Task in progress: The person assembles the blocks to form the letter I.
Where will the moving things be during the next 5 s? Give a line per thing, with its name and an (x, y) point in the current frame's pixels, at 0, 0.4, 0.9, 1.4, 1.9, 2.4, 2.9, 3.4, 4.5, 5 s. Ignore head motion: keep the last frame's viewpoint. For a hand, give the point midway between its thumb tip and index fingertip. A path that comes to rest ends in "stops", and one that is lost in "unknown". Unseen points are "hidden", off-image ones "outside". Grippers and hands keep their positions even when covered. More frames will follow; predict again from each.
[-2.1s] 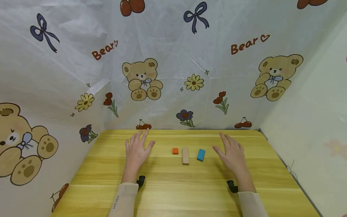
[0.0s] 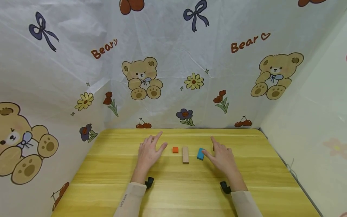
left hand: (166, 138) (171, 140) (175, 143) (178, 146) (179, 149) (181, 151) (184, 154) (186, 156) stops
right hand: (209, 144) (208, 147) (207, 149) (206, 150) (205, 151) (204, 153) (203, 154) (203, 154) stops

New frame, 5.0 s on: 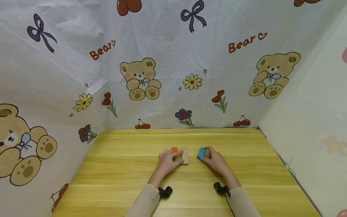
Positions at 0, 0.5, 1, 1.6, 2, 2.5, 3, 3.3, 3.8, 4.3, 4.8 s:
blue rectangular block: (202, 153) (201, 153) (200, 151) (197, 151) (195, 154) (193, 159) (191, 164) (190, 167) (188, 171) (187, 174) (187, 176)
right hand: (205, 154) (205, 153) (203, 153) (201, 152) (199, 155) (196, 161) (194, 165) (192, 168) (190, 172) (190, 176) (189, 176)

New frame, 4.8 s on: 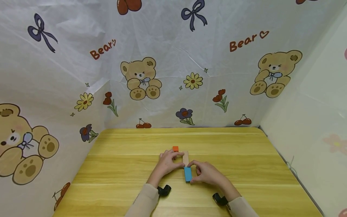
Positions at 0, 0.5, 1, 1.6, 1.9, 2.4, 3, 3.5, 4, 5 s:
left hand: (187, 160) (187, 161) (187, 160) (187, 161) (188, 161) (188, 162) (188, 162) (188, 163) (188, 163) (181, 152)
right hand: (190, 176) (190, 177) (190, 177) (190, 177) (189, 177) (189, 167) stops

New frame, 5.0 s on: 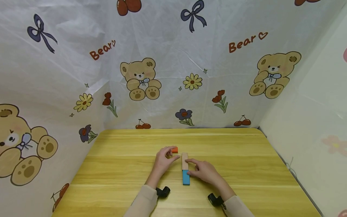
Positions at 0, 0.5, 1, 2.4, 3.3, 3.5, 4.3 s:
small orange cube: (175, 150) (175, 150) (175, 150) (176, 150) (180, 148) (181, 148) (184, 149)

